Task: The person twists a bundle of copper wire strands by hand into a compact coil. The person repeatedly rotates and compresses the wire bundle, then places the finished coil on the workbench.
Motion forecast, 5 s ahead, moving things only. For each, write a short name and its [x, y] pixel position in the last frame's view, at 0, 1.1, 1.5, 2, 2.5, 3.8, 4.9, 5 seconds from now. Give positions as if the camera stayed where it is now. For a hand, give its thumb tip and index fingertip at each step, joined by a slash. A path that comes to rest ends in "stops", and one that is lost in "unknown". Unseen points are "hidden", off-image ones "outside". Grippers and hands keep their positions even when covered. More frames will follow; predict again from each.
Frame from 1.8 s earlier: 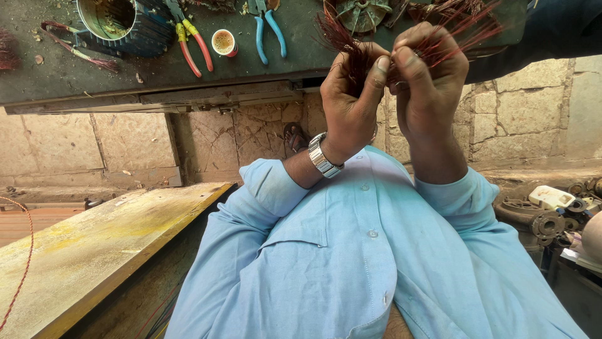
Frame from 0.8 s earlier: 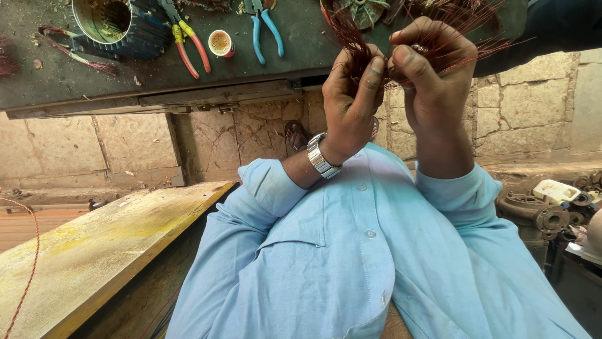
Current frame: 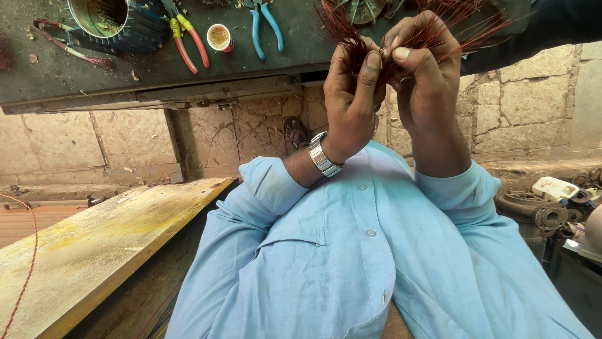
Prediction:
reddish copper wire bundle: [387, 62] [393, 63] [401, 63] [418, 56] [427, 64] [402, 64] stops
left hand: [373, 59]/[376, 54] [383, 59]/[385, 55] [382, 58]/[388, 47] [412, 65]/[408, 57] [420, 68]/[413, 63] [395, 66]/[384, 66] stops
right hand: [402, 52]/[402, 51] [402, 50]/[402, 31] [410, 46]/[410, 45] [421, 51]/[429, 38] [434, 50]/[439, 46] [409, 47]/[420, 42] [415, 54]/[421, 45] [419, 55]/[419, 46]

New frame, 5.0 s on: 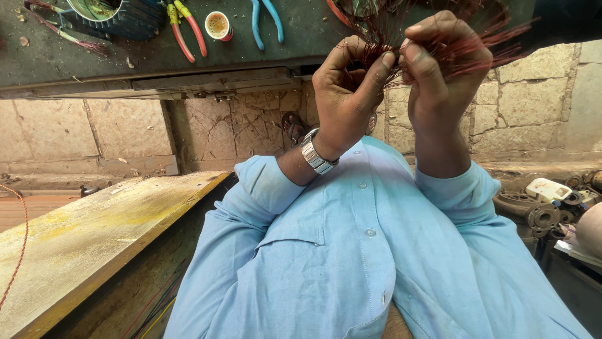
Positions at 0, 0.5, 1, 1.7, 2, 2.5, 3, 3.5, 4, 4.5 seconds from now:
right hand: [413, 46]/[413, 37] [415, 49]/[418, 35] [420, 46]/[429, 40] [421, 46]/[419, 36] [419, 49]/[423, 38] [410, 43]/[423, 30] [406, 43]/[423, 31] [422, 30]/[419, 31] [437, 30]/[432, 34] [415, 36]/[426, 28]

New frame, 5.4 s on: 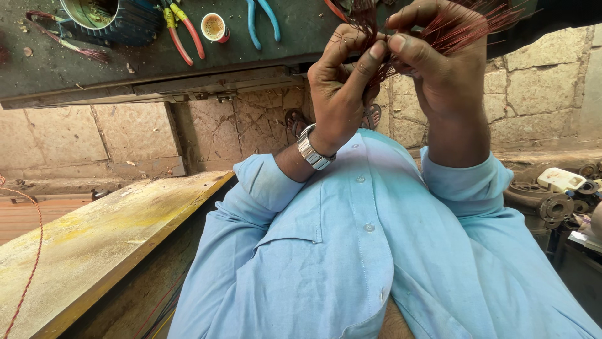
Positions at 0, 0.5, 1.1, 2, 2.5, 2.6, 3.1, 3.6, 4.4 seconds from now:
reddish copper wire bundle: [389, 55] [389, 56] [393, 54] [399, 55] [407, 52] [411, 51] [437, 42] [432, 44] [393, 52]
left hand: [376, 52]/[380, 42] [379, 53]/[381, 42] [380, 50]/[380, 38] [382, 49]/[384, 37] [396, 46]/[395, 44] [400, 47]/[399, 43] [426, 39]/[424, 39] [416, 42]/[417, 36] [378, 48]/[378, 45]
right hand: [398, 40]/[401, 29] [393, 44]/[397, 26] [408, 38]/[414, 32] [415, 25]/[413, 26] [418, 34]/[441, 24] [419, 30]/[437, 17] [448, 19]/[449, 8] [446, 25]/[461, 11] [408, 26]/[410, 10]

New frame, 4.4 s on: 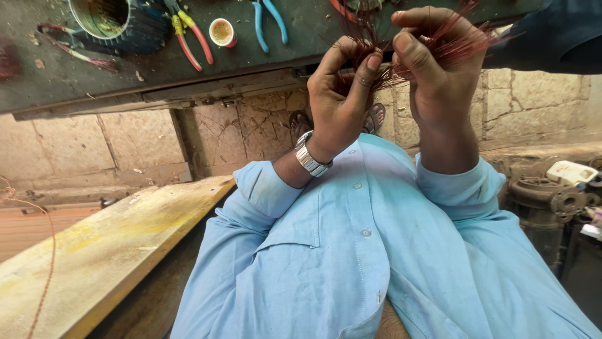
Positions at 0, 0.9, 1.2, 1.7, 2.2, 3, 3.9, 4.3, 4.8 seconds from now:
reddish copper wire bundle: [388, 64] [391, 62] [395, 55] [394, 69] [391, 65] [398, 73] [390, 72] [394, 71] [387, 72]
left hand: [372, 62]/[372, 58] [380, 64]/[381, 61] [381, 59]/[381, 57] [384, 64]/[378, 60] [379, 61]/[379, 59] [388, 66]/[385, 68] [376, 58]/[378, 60] [385, 63]/[386, 63] [375, 57]/[374, 58]
right hand: [401, 39]/[403, 23] [399, 43]/[404, 28] [406, 32]/[409, 34] [403, 39]/[404, 29] [403, 42]/[399, 34] [409, 46]/[413, 26] [412, 54]/[412, 36] [405, 48]/[408, 33] [414, 44]/[412, 43]

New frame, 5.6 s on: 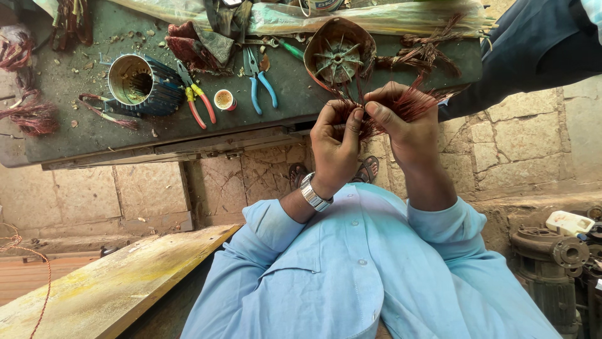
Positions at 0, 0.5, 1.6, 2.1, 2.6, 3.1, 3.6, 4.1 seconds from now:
left hand: [359, 113]/[358, 109] [361, 112]/[362, 111] [357, 108]/[357, 107] [344, 105]/[347, 103] [349, 108]/[350, 105] [348, 108]/[348, 104] [341, 104]/[343, 102] [342, 104]/[344, 102]
right hand: [371, 106]/[372, 98] [376, 101]/[383, 98] [377, 99]/[375, 97] [373, 99]/[370, 98] [370, 108]/[372, 81] [361, 134]/[363, 88] [367, 105]/[364, 104] [376, 106]/[368, 106]

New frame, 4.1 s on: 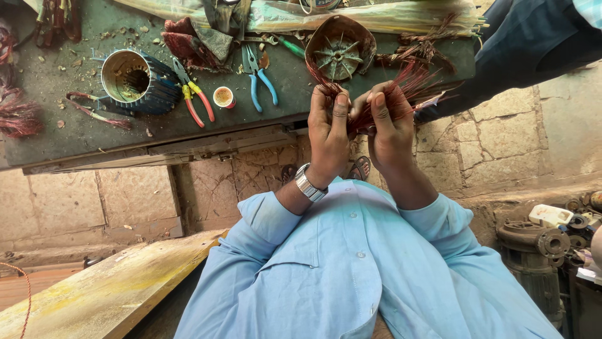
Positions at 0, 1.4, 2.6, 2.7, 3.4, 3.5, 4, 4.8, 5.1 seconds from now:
reddish copper wire bundle: [359, 117] [357, 102] [351, 93] [353, 92] [359, 86] [362, 82] [367, 85] stops
left hand: [344, 96]/[346, 95] [346, 97]/[347, 96] [342, 96]/[338, 95] [343, 96]/[341, 95] [351, 88]/[350, 87] [353, 86]/[352, 85] [358, 88]/[357, 87] stops
right hand: [378, 98]/[370, 99] [355, 97]/[353, 108] [352, 87]/[346, 88] [354, 86]/[348, 86] [362, 82]/[357, 83] [364, 79]/[359, 80] [371, 78]/[367, 81] [368, 88]/[362, 87] [370, 88]/[362, 80]

